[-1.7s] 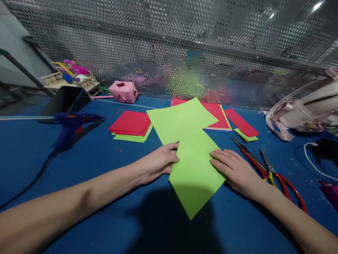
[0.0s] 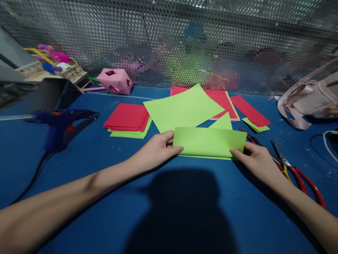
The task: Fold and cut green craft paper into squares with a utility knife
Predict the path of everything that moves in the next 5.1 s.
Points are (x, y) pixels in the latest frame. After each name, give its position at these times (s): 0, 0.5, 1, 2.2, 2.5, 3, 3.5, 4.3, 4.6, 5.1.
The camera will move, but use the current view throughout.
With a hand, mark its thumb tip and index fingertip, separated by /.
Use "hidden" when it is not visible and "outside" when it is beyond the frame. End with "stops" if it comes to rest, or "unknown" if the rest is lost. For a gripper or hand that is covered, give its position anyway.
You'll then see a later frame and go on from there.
left hand: (185, 149)/(180, 146) (183, 150)/(170, 148) (181, 153)/(170, 153) (179, 150)/(171, 151) (179, 150)/(169, 151) (180, 151)/(168, 151) (180, 150)/(169, 152) (179, 151)/(172, 147) (178, 150)/(172, 147) (175, 152)/(175, 153)
right hand: (232, 150)/(230, 150) (236, 152)/(239, 157) (236, 155)/(240, 162) (237, 154)/(247, 165) (238, 152)/(246, 163) (238, 156)/(241, 162) (239, 153)/(244, 161) stops

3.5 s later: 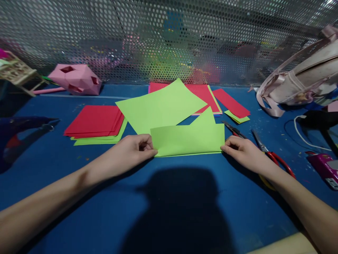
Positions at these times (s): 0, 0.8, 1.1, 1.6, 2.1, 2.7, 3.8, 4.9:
left hand: (160, 151)/(148, 154) (159, 151)/(152, 148) (158, 151)/(151, 148) (154, 153)/(154, 154) (154, 152)/(155, 155) (156, 154)/(158, 158) (168, 159)/(181, 157) (171, 167)/(187, 162)
right hand: (221, 145)/(226, 153) (220, 147)/(228, 153) (221, 148)/(226, 153) (220, 147)/(227, 153) (220, 147)/(226, 153) (220, 148)/(225, 153) (213, 155)/(195, 153) (210, 156)/(192, 154)

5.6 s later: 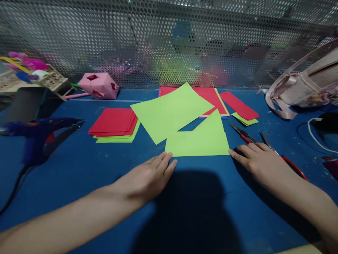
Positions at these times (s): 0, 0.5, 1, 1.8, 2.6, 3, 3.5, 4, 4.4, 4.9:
green paper sheet: (200, 140) (200, 140) (201, 140) (201, 140) (202, 140) (204, 140) (204, 140) (203, 140) (194, 139) (188, 141)
red utility knife: (247, 138) (247, 138) (247, 138) (247, 138) (247, 138) (247, 137) (249, 136) (236, 129) (225, 133) (241, 150)
left hand: (158, 170)/(175, 163) (170, 164)/(175, 165) (193, 196)/(194, 166) (199, 193)/(199, 166) (176, 158)/(170, 159) (179, 161)/(182, 156) (194, 158)/(194, 137) (193, 159)/(193, 135) (183, 158)/(185, 133) (180, 156)/(180, 129)
right hand: (246, 156)/(229, 152) (234, 160)/(224, 152) (203, 187)/(198, 163) (196, 187)/(193, 160) (244, 149)/(241, 138) (260, 152)/(245, 137) (257, 147)/(250, 134) (232, 140)/(229, 141) (221, 144)/(219, 145) (243, 160)/(240, 149)

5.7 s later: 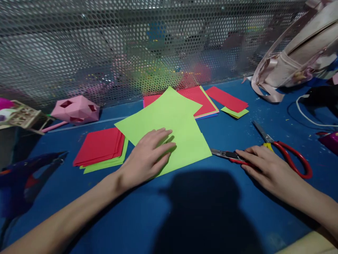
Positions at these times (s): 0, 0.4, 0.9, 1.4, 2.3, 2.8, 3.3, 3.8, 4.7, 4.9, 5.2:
red utility knife: (234, 157) (237, 161) (238, 160) (240, 158) (239, 162) (240, 163) (237, 164) (232, 166) (225, 170) (224, 171) (223, 173)
left hand: (169, 153)/(175, 147) (178, 164)/(186, 155) (179, 164)/(192, 161) (201, 174)/(213, 160) (200, 165)/(211, 157) (199, 165)/(212, 157) (200, 166)/(211, 157) (200, 165)/(211, 156) (201, 165)/(211, 157) (201, 164)/(209, 156) (186, 162)/(196, 158)
right hand: (244, 164)/(234, 153) (248, 169)/(233, 158) (248, 169)/(234, 158) (248, 168)/(233, 156) (249, 170)/(233, 157) (247, 172)/(232, 158) (246, 174)/(230, 160) (242, 175)/(227, 162) (239, 182)/(223, 169) (237, 182)/(221, 168) (239, 182)/(225, 169)

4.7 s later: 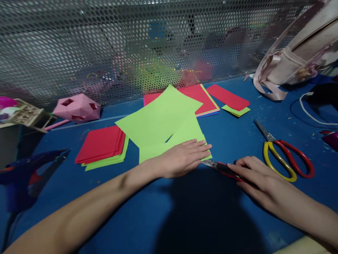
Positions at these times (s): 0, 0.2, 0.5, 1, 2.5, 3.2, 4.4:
red utility knife: (224, 169) (224, 169) (224, 169) (224, 169) (214, 171) (213, 173) (207, 174)
left hand: (201, 164)/(211, 156) (201, 163)/(210, 155) (186, 160)/(196, 156) (180, 163)/(193, 156) (181, 163)/(193, 155) unknown
right hand: (239, 181)/(223, 168) (238, 181)/(221, 167) (239, 181)/(225, 167) (237, 182)/(225, 169) (228, 184)/(216, 170) (228, 187)/(215, 172) (221, 187)/(207, 172)

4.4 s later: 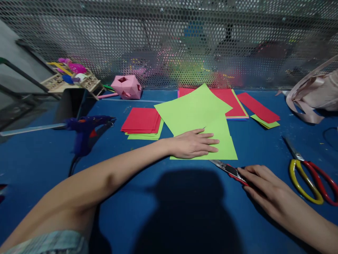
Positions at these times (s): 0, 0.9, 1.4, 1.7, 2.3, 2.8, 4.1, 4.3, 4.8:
red utility knife: (232, 171) (226, 172) (223, 172) (221, 171) (220, 172) (217, 171) (213, 172) (212, 173) (206, 172)
right hand: (246, 186)/(233, 170) (241, 188)/(228, 173) (237, 188)/(226, 174) (235, 187)/(222, 173) (233, 186)/(220, 172) (231, 186)/(218, 170) (226, 188)/(212, 171) (224, 188)/(210, 172) (220, 187)/(208, 177)

